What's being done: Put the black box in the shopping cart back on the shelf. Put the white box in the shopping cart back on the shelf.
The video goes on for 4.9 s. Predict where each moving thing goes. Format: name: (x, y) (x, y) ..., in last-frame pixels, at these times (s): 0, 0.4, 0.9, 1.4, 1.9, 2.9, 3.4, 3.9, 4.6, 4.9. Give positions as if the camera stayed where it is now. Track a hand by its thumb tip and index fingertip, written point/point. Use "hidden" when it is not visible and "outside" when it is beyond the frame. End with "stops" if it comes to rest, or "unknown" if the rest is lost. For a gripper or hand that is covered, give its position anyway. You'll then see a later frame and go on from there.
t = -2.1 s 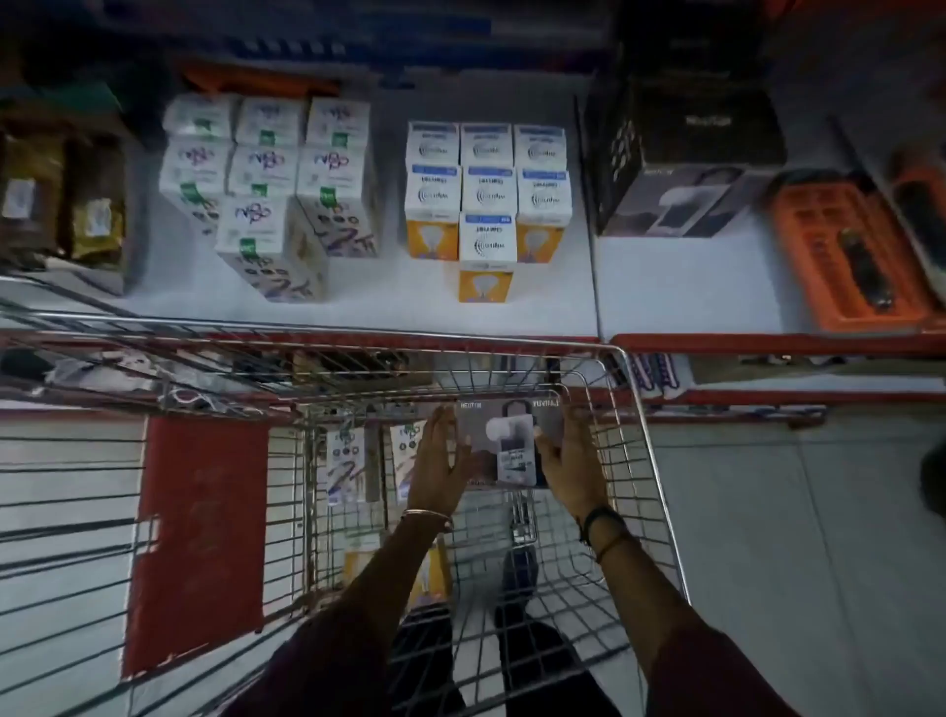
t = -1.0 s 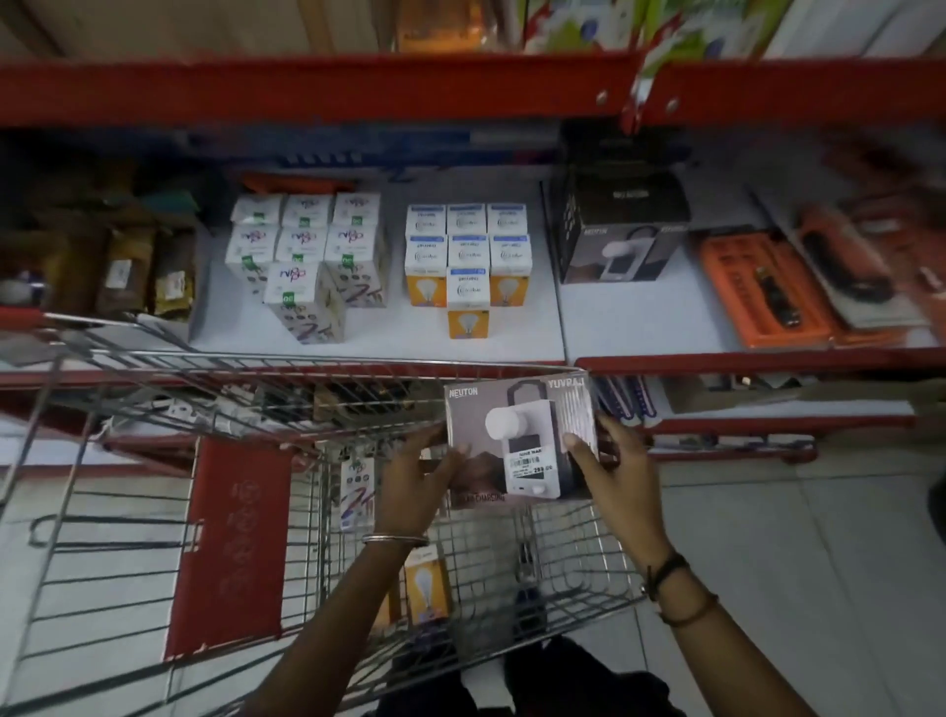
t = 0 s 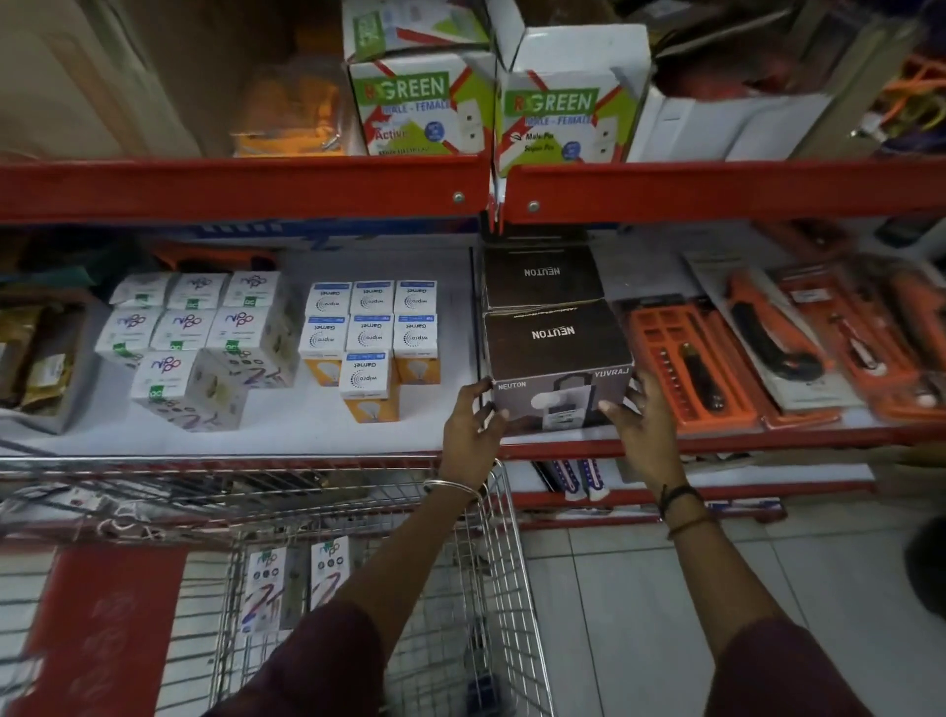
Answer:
black Neuton box: (559, 367) (557, 366) (582, 365) stops
white and yellow bulb box: (384, 566) (344, 619) (303, 672) (270, 715) outside (213, 553) (271, 397) (292, 385) (252, 384) (252, 384)
white and yellow bulb box: (324, 710) (324, 710) (324, 710) (319, 704) (313, 707) (338, 547) (412, 390) stops
left hand: (504, 411)/(493, 383) (492, 420)/(490, 382) (280, 606)/(279, 574) outside/(269, 659) outside/(263, 668) (222, 572)/(231, 491) (258, 427)/(277, 376) (285, 419)/(300, 377) (251, 563)/(246, 548) (294, 563)/(263, 539)
right hand: (602, 406)/(621, 367) (595, 421)/(621, 380) (375, 608)/(380, 572) (323, 694)/(339, 644) (314, 707)/(327, 656) (332, 585)/(348, 496) (426, 414)/(419, 358) (433, 408)/(420, 366) (305, 563)/(337, 529) (300, 565)/(344, 525)

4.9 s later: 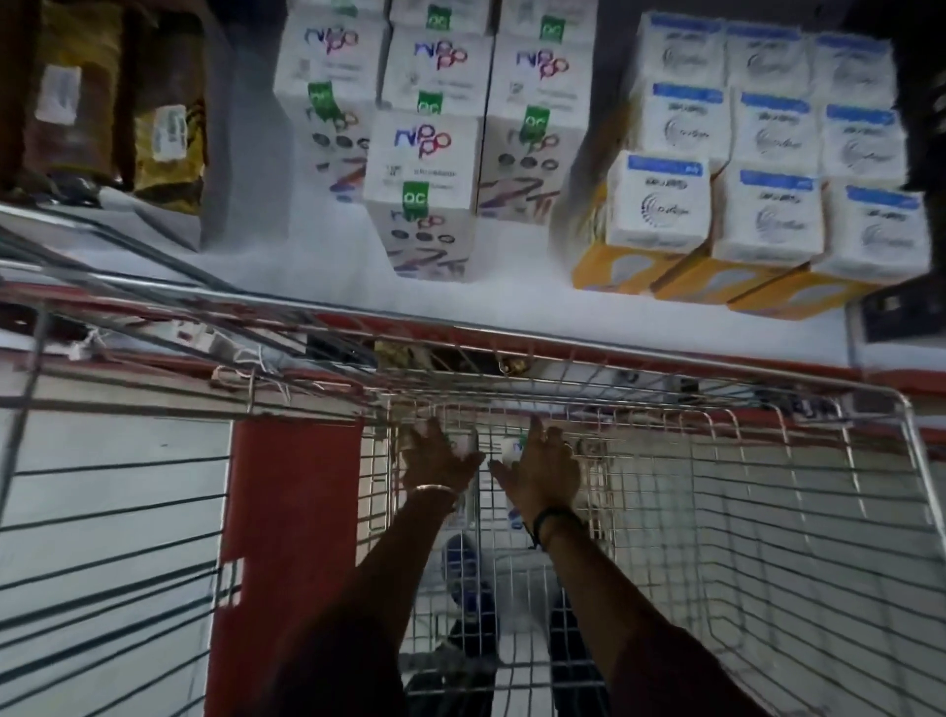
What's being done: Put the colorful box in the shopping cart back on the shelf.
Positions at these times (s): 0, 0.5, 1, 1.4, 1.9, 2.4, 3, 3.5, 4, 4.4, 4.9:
colorful Nippo box: (455, 470) (449, 467) (281, 461) (120, 122) (280, 172) (307, 180) (324, 177) (299, 149) (323, 168) stops
colorful Nippo box: (516, 470) (547, 479) (670, 427) (617, 173) (531, 203) (536, 207) (530, 206) (531, 190) (524, 200) stops
left hand: (480, 455)/(431, 418) (467, 487)/(434, 427) (308, 486)/(181, 394) (227, 166)/(84, 102) (351, 212)/(258, 161) (280, 148)/(231, 189) (319, 158)/(311, 201) (306, 74)/(199, 23) (397, 88)/outside (394, 95)/(394, 9) outside/(760, 140)
right hand: (489, 460)/(536, 418) (530, 508)/(568, 463) (628, 516)/(749, 412) (552, 234)/(673, 167) (480, 246)/(566, 199) (481, 266)/(541, 278) (534, 179)/(524, 224) (491, 194)/(587, 185) (448, 84)/outside (457, 84)/outside (938, 292)/(897, 258)

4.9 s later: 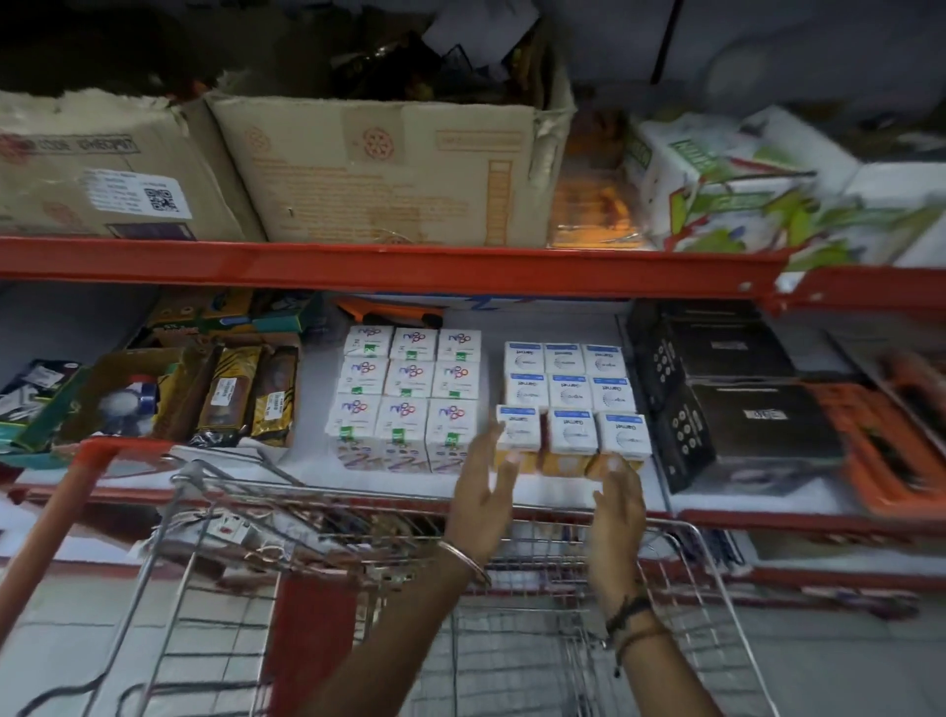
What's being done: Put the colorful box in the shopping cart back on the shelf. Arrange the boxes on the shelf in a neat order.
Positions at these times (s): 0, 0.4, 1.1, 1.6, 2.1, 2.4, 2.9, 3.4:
left hand: (527, 456)/(509, 418) (510, 457)/(524, 399) (509, 475)/(531, 420) (543, 466)/(530, 414) (512, 436)/(509, 433) (516, 435)/(510, 429) (547, 461)/(550, 401) (589, 469)/(603, 394)
right hand: (606, 465)/(603, 451) (608, 473)/(639, 415) (611, 469)/(611, 410) (597, 464)/(633, 408) (631, 440)/(614, 446) (628, 442)/(616, 451) (578, 458)/(583, 392) (635, 464)/(651, 391)

